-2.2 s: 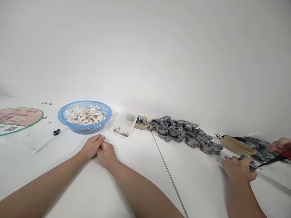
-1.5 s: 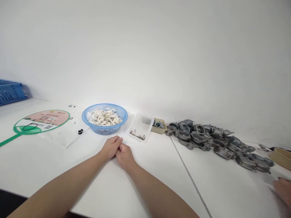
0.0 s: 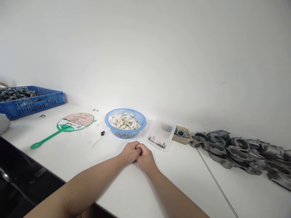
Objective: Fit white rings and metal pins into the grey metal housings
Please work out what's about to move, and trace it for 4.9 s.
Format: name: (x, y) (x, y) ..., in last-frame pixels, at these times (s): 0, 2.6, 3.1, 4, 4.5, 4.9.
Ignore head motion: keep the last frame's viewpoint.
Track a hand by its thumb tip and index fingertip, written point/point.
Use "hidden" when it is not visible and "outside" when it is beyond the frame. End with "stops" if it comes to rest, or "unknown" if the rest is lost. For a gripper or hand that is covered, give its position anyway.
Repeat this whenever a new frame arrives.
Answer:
right hand: (138, 156)/(136, 152) (134, 158)/(132, 153) (134, 158)/(132, 153) (138, 151)/(137, 149) (136, 152)/(135, 146) (138, 160)/(139, 159)

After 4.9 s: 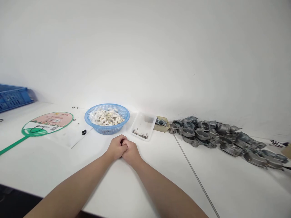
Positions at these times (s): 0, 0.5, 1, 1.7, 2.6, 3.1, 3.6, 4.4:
left hand: (124, 146)/(128, 142) (125, 146)/(128, 141) (126, 146)/(130, 141) (126, 146)/(130, 140) (126, 145)/(129, 141) (126, 145)/(129, 141) (126, 146)/(129, 141) (124, 140)/(123, 138)
right hand: (123, 150)/(123, 150) (123, 150)/(125, 150) (124, 148)/(127, 147) (124, 147)/(128, 147) (123, 148)/(125, 148) (123, 148)/(125, 148) (123, 148)/(125, 148) (123, 143)/(121, 141)

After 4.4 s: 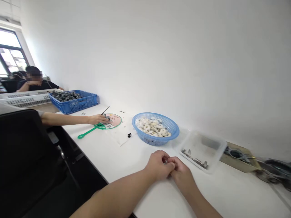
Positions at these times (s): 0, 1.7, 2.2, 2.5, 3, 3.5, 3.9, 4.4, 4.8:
grey metal housing: (106, 118) (119, 129) (171, 178) (176, 179) (185, 184) (188, 181) (178, 178) (173, 169) (175, 174)
left hand: (171, 164)/(169, 160) (115, 122)/(119, 123) (165, 159)/(176, 178) (168, 161)/(183, 183) (170, 162)/(179, 195) (187, 197)/(177, 164) (180, 194)/(180, 169) (178, 181)/(174, 169) (179, 186)/(175, 175)

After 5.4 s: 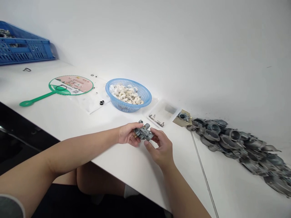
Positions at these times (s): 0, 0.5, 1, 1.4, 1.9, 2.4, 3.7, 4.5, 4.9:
grey metal housing: (144, 133) (149, 130) (149, 132) (145, 133) (145, 132) (146, 135) (145, 135) (150, 136) (150, 136)
white plastic ring: hidden hidden hidden hidden hidden hidden (143, 108) (147, 131) (147, 130)
left hand: (143, 123)/(144, 135) (140, 118)/(140, 140) (147, 136)/(147, 125) (146, 141)/(143, 133) (143, 138)/(144, 132) (140, 139)/(142, 125) (144, 110)/(145, 101) (148, 137)/(152, 118) (148, 134)/(151, 119)
right hand: (146, 140)/(150, 129) (155, 134)/(155, 131) (157, 131)/(154, 133) (153, 130)/(149, 130) (145, 140)/(149, 125) (142, 142)/(148, 127) stops

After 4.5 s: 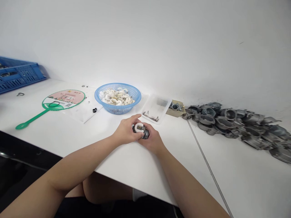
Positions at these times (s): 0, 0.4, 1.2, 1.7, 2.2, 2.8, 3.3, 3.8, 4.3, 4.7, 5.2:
left hand: (141, 133)/(141, 115) (140, 130)/(141, 116) (139, 117)/(139, 123) (140, 120)/(141, 123) (140, 135)/(142, 127) (140, 135)/(139, 124) (140, 134)/(139, 123) (140, 134)/(140, 120) stops

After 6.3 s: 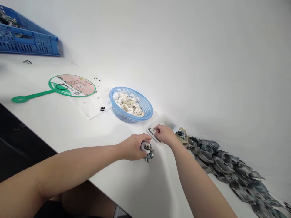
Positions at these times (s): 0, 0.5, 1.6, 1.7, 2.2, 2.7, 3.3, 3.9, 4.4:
small metal pin: hidden hidden hidden hidden hidden (157, 130) (168, 137) (154, 155) (151, 154)
right hand: (157, 133)/(154, 131) (157, 134)/(154, 133) (157, 135)/(152, 130) (157, 135)/(152, 130) (159, 135)/(155, 135) (160, 132)/(157, 134) (169, 137)/(166, 135) (156, 155)/(156, 155) (154, 156)/(153, 155)

